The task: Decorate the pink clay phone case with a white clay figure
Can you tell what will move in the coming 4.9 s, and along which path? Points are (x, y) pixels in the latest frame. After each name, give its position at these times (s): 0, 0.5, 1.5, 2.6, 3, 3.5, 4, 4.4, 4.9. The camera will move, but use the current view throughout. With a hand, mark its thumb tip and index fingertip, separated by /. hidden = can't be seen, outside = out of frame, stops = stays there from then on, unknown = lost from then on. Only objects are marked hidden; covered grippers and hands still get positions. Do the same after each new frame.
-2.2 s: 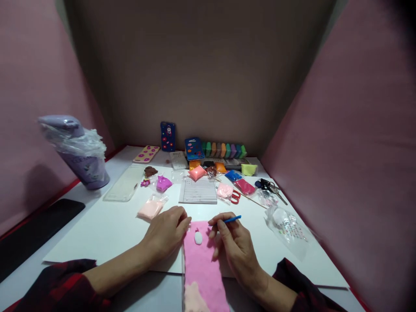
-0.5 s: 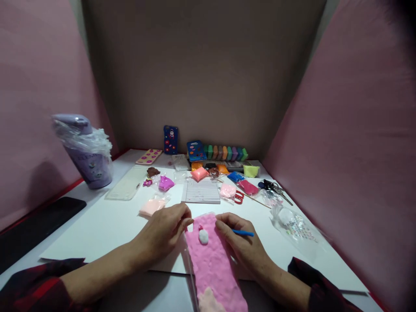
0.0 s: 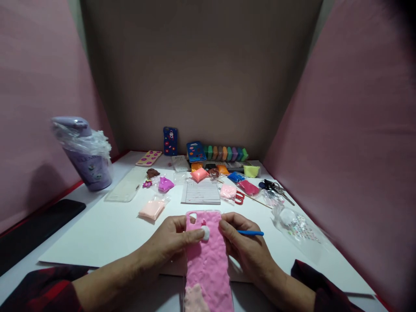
pink clay-covered phone case: (207, 260) (205, 262) (204, 277) (203, 277) (202, 276) stops
blue plastic sculpting tool: (240, 232) (267, 219) (240, 231) stops
left hand: (209, 231)/(210, 235) (205, 233)/(207, 239) (211, 255)/(213, 254) (211, 253)/(213, 256) (210, 253)/(212, 255) (209, 251)/(209, 255) (209, 252)/(213, 252) (208, 252)/(213, 250) (208, 251)/(214, 248)
right hand: (219, 220)/(219, 228) (254, 213)/(241, 207) (225, 235)/(222, 234) (227, 237)/(223, 239) (226, 237)/(222, 238) (227, 237)/(223, 239) stops

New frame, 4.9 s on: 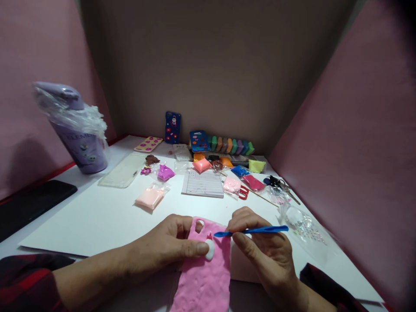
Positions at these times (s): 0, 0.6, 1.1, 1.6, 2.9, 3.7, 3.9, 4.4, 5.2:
blue plastic sculpting tool: (251, 231) (249, 232) (249, 234) (250, 238) (250, 238) (250, 238) (250, 239) (250, 240) (252, 234)

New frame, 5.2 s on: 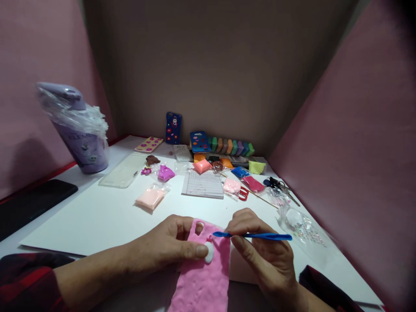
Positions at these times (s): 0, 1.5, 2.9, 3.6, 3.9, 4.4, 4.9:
pink clay-covered phone case: (203, 277) (204, 278) (202, 278) (202, 278) (202, 278) (203, 278) (211, 262)
blue plastic sculpting tool: (252, 236) (249, 240) (251, 247) (254, 244) (251, 243) (251, 243) (258, 218)
left hand: (212, 253)/(221, 247) (213, 256)/(216, 256) (215, 254)/(224, 251) (214, 254)/(225, 247) (212, 254)/(223, 248) (214, 255)/(223, 251) (213, 234)/(216, 236)
right hand: (236, 236)/(233, 238) (232, 242)/(227, 244) (233, 244)/(226, 247) (234, 240)/(229, 243) (232, 242)/(227, 243) (232, 242)/(228, 243) (239, 215)/(236, 209)

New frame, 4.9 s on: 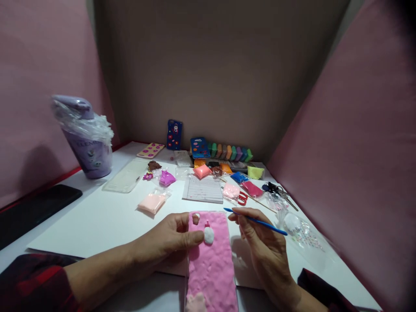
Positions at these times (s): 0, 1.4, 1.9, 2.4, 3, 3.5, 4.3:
pink clay-covered phone case: (211, 262) (213, 250) (213, 250) (214, 249) (214, 251) (211, 258) (211, 258)
blue plastic sculpting tool: (255, 221) (250, 227) (251, 227) (251, 226) (250, 226) (247, 228) (247, 229)
right hand: (238, 218)/(235, 213) (230, 216)/(231, 224) (232, 215)/(233, 224) (233, 214)/(233, 223) (231, 216)/(233, 224) (229, 218)/(232, 229) (230, 221)/(230, 229)

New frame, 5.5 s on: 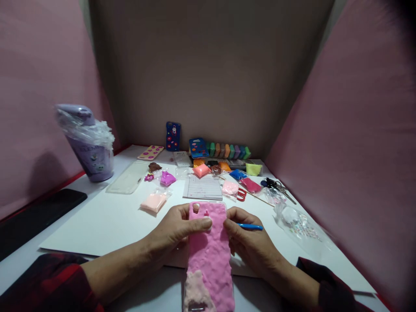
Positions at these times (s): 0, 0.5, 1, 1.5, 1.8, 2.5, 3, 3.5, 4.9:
left hand: (216, 225)/(218, 217) (214, 223)/(218, 217) (215, 226)/(221, 221) (214, 222)/(218, 218) (215, 224)/(221, 217) (212, 223)/(211, 221) (216, 229)/(219, 220) (215, 227)/(219, 219) (209, 213)/(207, 233)
right hand: (224, 219)/(225, 226) (224, 219)/(225, 226) (223, 220)/(224, 226) (224, 220)/(225, 226) (223, 221)/(226, 227) (220, 222)/(223, 229) (222, 222)/(224, 227) (222, 222)/(224, 227) (234, 226)/(228, 223)

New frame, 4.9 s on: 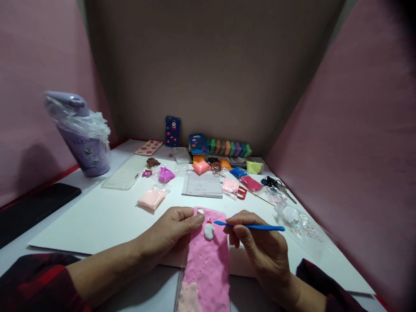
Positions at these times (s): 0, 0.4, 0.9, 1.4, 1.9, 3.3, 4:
left hand: (210, 213)/(207, 233) (212, 213)/(212, 235) (213, 216)/(210, 239) (214, 218)/(217, 238) stops

